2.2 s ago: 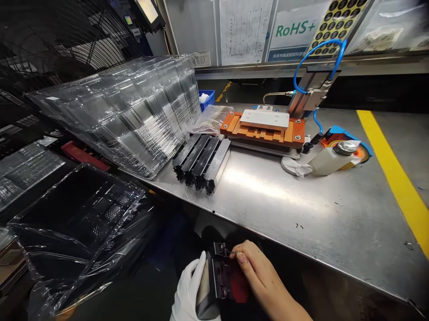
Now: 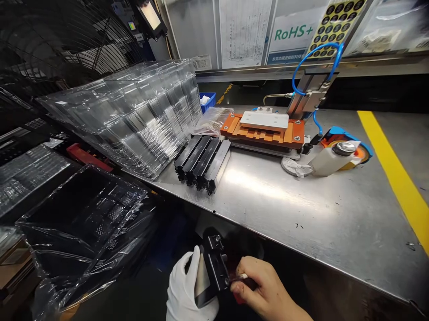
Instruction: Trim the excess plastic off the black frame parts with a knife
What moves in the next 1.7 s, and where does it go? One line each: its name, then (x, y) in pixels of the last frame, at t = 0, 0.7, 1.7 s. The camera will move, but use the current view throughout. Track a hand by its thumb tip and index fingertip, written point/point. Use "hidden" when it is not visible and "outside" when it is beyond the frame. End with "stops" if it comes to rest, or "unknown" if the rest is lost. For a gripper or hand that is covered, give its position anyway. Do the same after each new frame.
black plastic frame part with silver panel: (211, 269) (190, 264) (192, 267)
cream-handled utility knife: (241, 277) (235, 283) (236, 262)
left hand: (204, 278)/(193, 250) (177, 273)/(194, 240) (183, 273)/(207, 243)
right hand: (233, 286)/(243, 291) (230, 270)/(226, 284) (239, 267)/(233, 267)

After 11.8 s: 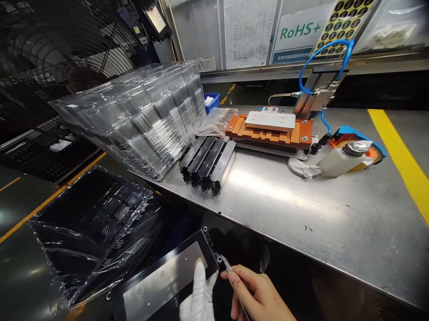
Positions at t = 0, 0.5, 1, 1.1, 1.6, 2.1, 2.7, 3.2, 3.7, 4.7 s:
black plastic frame part with silver panel: (165, 278) (167, 275) (168, 272) (168, 272) (170, 270) (174, 265) (180, 258) (184, 260) (179, 258) (179, 256)
cream-handled utility knife: (233, 279) (230, 259) (257, 255) (257, 254) (256, 255) (254, 253) (255, 254) (256, 254) (255, 256) (256, 252)
right hand: (225, 272)/(218, 286) (236, 262)/(228, 269) (223, 274)/(231, 261) (223, 272)/(231, 261) (223, 268)/(233, 264) (221, 275)/(236, 267) (222, 291)/(239, 269) (223, 303)/(241, 273) (223, 292)/(240, 269) (222, 289)/(242, 266)

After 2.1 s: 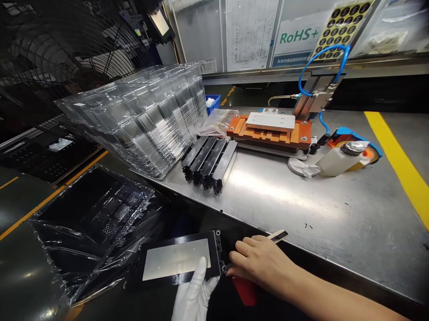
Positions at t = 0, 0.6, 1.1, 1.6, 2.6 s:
black plastic frame part with silver panel: (178, 260) (184, 254) (189, 254) (183, 253) (183, 252)
left hand: (206, 260)/(205, 252) (208, 259)/(208, 245) (214, 258)/(218, 252) (208, 261)/(208, 254) (207, 260)/(206, 244)
right hand: (224, 270)/(239, 262) (227, 285)/(242, 264) (227, 296)/(244, 268) (227, 285)/(243, 264) (226, 281)/(245, 261)

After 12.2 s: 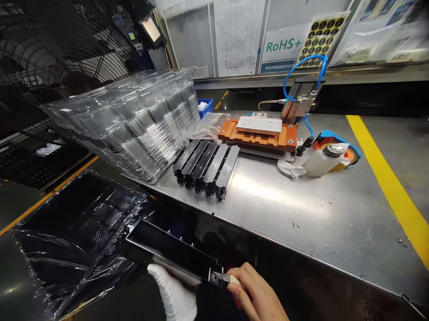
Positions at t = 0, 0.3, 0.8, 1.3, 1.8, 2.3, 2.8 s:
black plastic frame part with silver panel: (171, 254) (163, 268) (194, 255) (195, 260) (187, 271) (201, 271) (212, 277)
cream-handled utility knife: (230, 280) (249, 260) (231, 295) (230, 292) (248, 257) (229, 298) (228, 279)
left hand: (186, 249)/(181, 242) (150, 248)/(185, 235) (180, 240)/(197, 238) (181, 242)/(197, 240) (171, 247)/(186, 233) (190, 247)/(204, 242) (202, 251)/(220, 250)
right hand: (228, 285)/(223, 287) (249, 265)/(243, 265) (234, 304)/(224, 293) (233, 296)/(224, 286) (248, 264)/(244, 262) (232, 304)/(221, 294) (231, 283)/(223, 272)

